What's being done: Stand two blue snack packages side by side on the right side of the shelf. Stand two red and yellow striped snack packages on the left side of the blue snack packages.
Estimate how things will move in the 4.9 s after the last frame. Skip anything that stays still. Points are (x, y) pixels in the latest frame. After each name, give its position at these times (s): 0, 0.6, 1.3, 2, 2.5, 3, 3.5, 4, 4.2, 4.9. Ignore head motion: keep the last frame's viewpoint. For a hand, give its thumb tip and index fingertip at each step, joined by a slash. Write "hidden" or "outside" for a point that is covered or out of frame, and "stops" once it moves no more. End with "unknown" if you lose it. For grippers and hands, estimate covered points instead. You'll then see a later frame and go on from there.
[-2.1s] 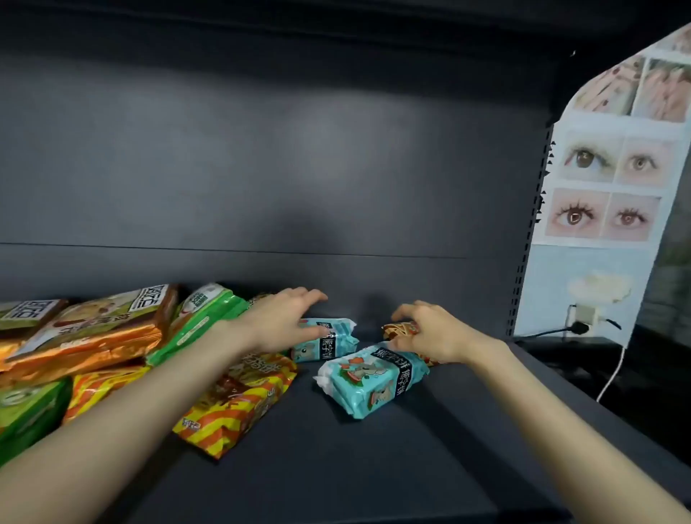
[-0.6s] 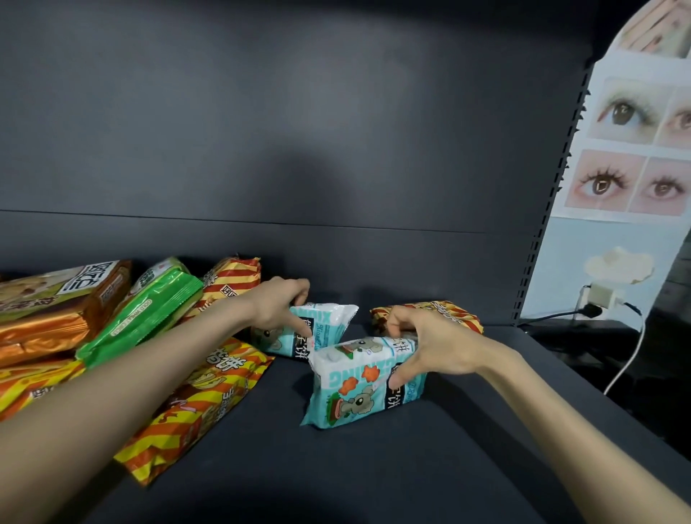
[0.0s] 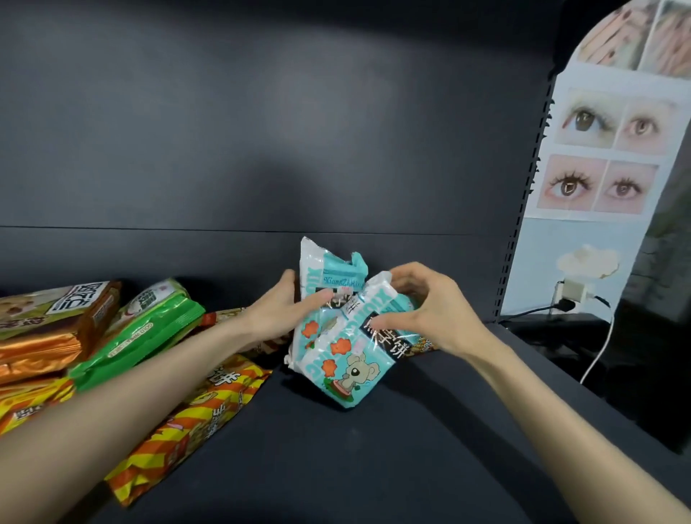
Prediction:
blue koala biscuit pack: (357, 344) (331, 354) (359, 328) (372, 309) (374, 293) stops
blue koala biscuit pack: (327, 286) (319, 280) (341, 270) (355, 259) (356, 257) (356, 257) (356, 257) hidden hidden hidden
red and yellow striped snack pack: (421, 344) (421, 344) (421, 344) (421, 344) (434, 326) (435, 328) (499, 353) (441, 324) (367, 343) (250, 348)
left hand: (332, 290)/(311, 282) (322, 381)/(317, 298) (351, 352)/(339, 274) (359, 345)/(347, 285) (351, 325)/(334, 333) (412, 359)/(401, 346) (473, 343)/(430, 336) (426, 364)/(392, 327) (351, 389)/(317, 352) (207, 390)/(199, 357)
right hand: (369, 325)/(380, 282) (349, 337)/(362, 262) (371, 337)/(376, 268) (382, 323)/(383, 261) (410, 330)/(409, 292) (444, 343)/(448, 306) (516, 380)/(507, 314) (474, 347)/(488, 265) (377, 354)/(398, 277) (247, 334)/(286, 279)

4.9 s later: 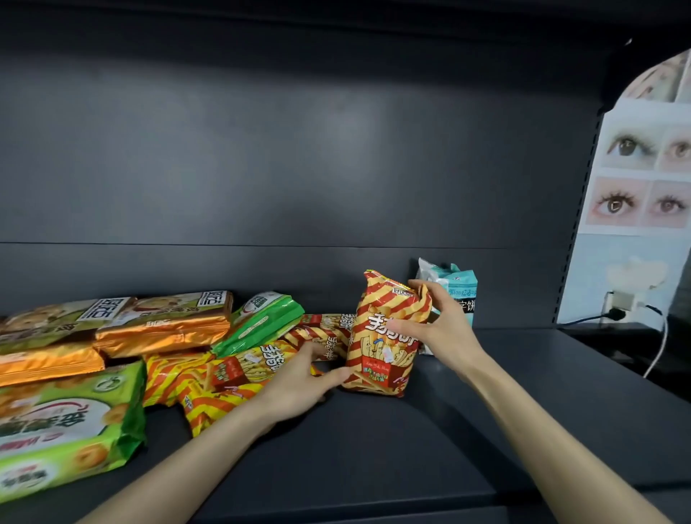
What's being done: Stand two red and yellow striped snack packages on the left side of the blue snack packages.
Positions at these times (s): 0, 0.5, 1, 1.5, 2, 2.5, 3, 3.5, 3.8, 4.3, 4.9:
red and yellow striped snack pack: (385, 335) (393, 326) (396, 326) (398, 328) (405, 336) (403, 331) (403, 331) (403, 331) (397, 329) (386, 321) (379, 306)
red and yellow striped snack pack: (322, 335) (333, 340) (324, 339) (325, 348) (330, 348) (352, 339) (352, 342) (355, 338) (345, 304) (335, 306) (338, 308)
left hand: (352, 368)/(331, 346) (352, 328)/(334, 296) (353, 330)/(332, 311) (356, 327)/(335, 322) (356, 322)/(338, 320) (346, 289)/(337, 280) (366, 327)/(340, 332) (358, 327)/(345, 326) (336, 335)/(334, 297) (331, 324)/(313, 289) (334, 324)/(323, 291)
right hand: (386, 323)/(405, 283) (393, 312)/(412, 277) (399, 311)/(417, 278) (404, 313)/(422, 281) (404, 327)/(416, 299) (401, 333)/(408, 308) (405, 331)/(410, 308) (405, 331)/(407, 308) (395, 327)/(396, 310) (382, 332)/(397, 304) (383, 302)/(392, 293)

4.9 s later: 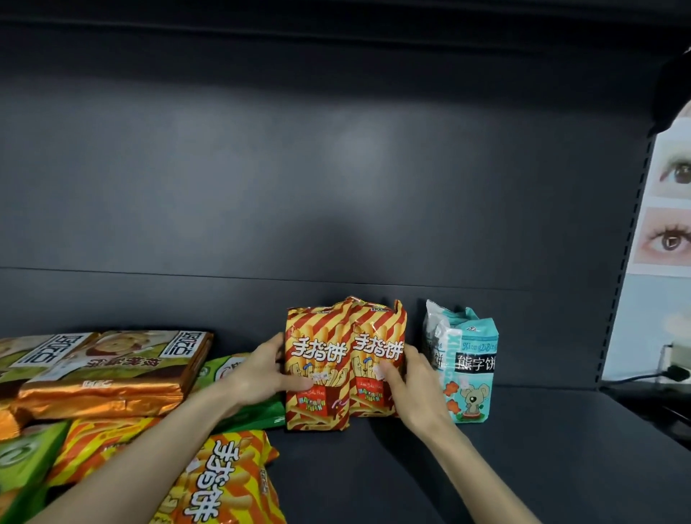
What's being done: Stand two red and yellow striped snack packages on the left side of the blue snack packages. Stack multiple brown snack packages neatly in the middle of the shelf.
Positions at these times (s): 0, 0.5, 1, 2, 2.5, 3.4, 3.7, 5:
red and yellow striped snack pack: (377, 357) (384, 354) (386, 318) (382, 303) (380, 302) (373, 332) stops
red and yellow striped snack pack: (318, 366) (332, 377) (361, 375) (387, 368) (387, 369) (393, 365) stops
left hand: (318, 381)/(309, 337) (321, 394)/(323, 341) (370, 390)/(354, 334) (376, 417)/(365, 336) (375, 417)/(365, 349) (242, 422)/(238, 379) (137, 428)/(140, 378) (107, 371)/(124, 354)
right hand: (379, 355)/(392, 342) (400, 332)/(394, 348) (378, 353)/(391, 336) (388, 361)/(406, 319) (389, 361)/(408, 323) (320, 414)/(323, 384) (250, 415)/(256, 389) (145, 346)/(187, 352)

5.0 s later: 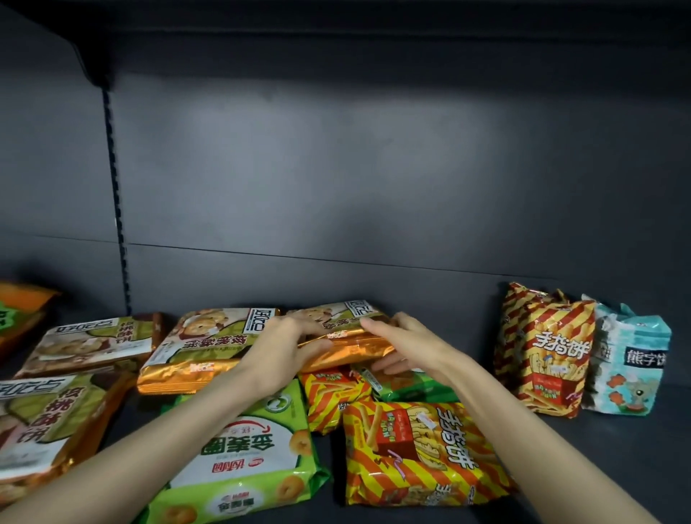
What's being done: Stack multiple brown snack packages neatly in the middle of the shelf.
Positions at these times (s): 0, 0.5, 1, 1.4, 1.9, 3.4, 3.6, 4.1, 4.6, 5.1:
brown walnut cookie pack: (337, 333) (341, 294) (278, 281) (183, 277) (140, 284) (75, 297) (70, 307) (65, 325) (90, 323) (87, 333)
brown walnut cookie pack: (207, 348) (219, 352) (212, 338) (169, 305) (164, 322) (111, 357) (106, 375) (124, 268) (150, 264) (152, 286)
brown walnut cookie pack: (95, 344) (95, 344) (95, 344) (95, 344) (95, 344) (95, 344) (95, 344) (124, 294) (151, 249) (152, 275)
left hand: (335, 339)/(332, 326) (236, 319)/(193, 300) (172, 293)/(165, 314) (107, 293)/(112, 274) (74, 282)/(100, 283) (41, 291)/(61, 308) (32, 296)/(53, 310) (30, 331)/(52, 301) (72, 333)/(87, 264) (56, 363)/(107, 313)
right hand: (358, 320)/(374, 328) (370, 297)/(387, 286) (314, 278)/(325, 270) (224, 274)/(243, 281) (155, 272)/(192, 283) (98, 281)/(116, 291) (91, 284)/(103, 301) (103, 319)/(126, 300) (109, 328)/(159, 275) (101, 358)/(165, 293)

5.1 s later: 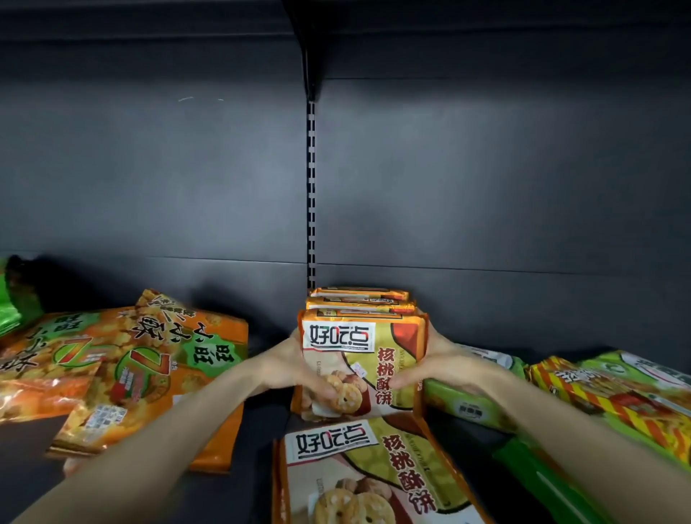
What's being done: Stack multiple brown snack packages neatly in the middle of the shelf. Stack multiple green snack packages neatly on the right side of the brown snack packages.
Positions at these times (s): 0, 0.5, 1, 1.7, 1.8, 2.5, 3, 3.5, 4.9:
brown walnut cookie pack: (361, 365) (366, 353) (363, 353) (367, 314) stops
brown walnut cookie pack: (361, 306) (373, 296) stops
brown walnut cookie pack: (373, 475) (373, 475) (373, 475) (361, 482) (367, 458) (369, 377) stops
green ring biscuit pack: (561, 475) (561, 475) (561, 475) (561, 475) (561, 475) (561, 475) (561, 475) (561, 475) (593, 371)
left hand: (340, 400)/(338, 339) (343, 374)/(336, 332) (321, 354)/(308, 342) (329, 514)/(304, 464) (323, 503)/(300, 433) (337, 403)/(306, 344) (342, 413)/(319, 376) (390, 412)/(379, 416) (564, 366)/(490, 343)
right hand: (386, 394)/(388, 315) (380, 375)/(402, 318) (416, 355)/(426, 329) (405, 484)/(418, 405) (416, 470)/(433, 385) (408, 372)/(428, 341) (414, 372)/(430, 338) (506, 366)/(514, 353) (627, 352)/(613, 341)

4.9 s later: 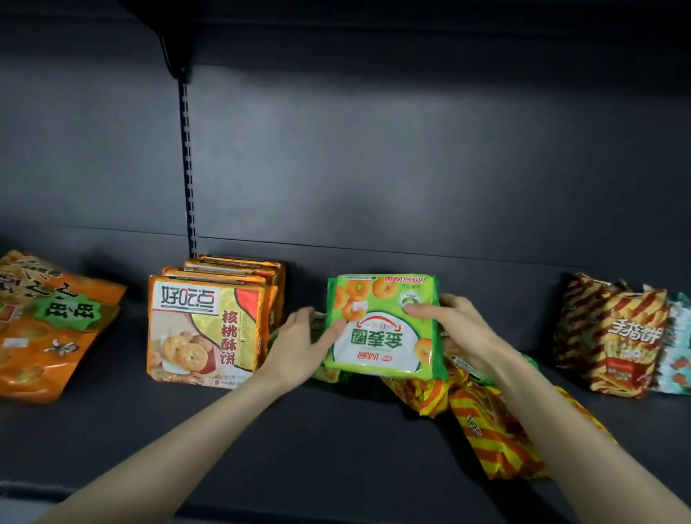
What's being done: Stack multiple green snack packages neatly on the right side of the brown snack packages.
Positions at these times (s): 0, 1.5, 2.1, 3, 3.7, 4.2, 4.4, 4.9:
green ring biscuit pack: (383, 326) (413, 296) (416, 302) (414, 312) (400, 292) (369, 301) (339, 309) (335, 334)
green ring biscuit pack: (322, 362) (321, 334) (328, 353) (345, 376) (337, 331) (324, 334) (361, 358) (340, 286)
left hand: (349, 320)/(318, 305) (357, 366)/(342, 329) (375, 370)/(367, 370) (339, 373)/(309, 369) (320, 339)/(308, 315) (305, 295)/(318, 302) (340, 307)/(331, 301) (328, 347)/(305, 303)
right hand: (403, 310)/(410, 304) (450, 292)/(462, 304) (449, 302)/(463, 316) (450, 317)/(464, 330) (442, 294)/(455, 309) (415, 298)/(422, 309) (386, 303)/(397, 313) (353, 331)/(389, 278)

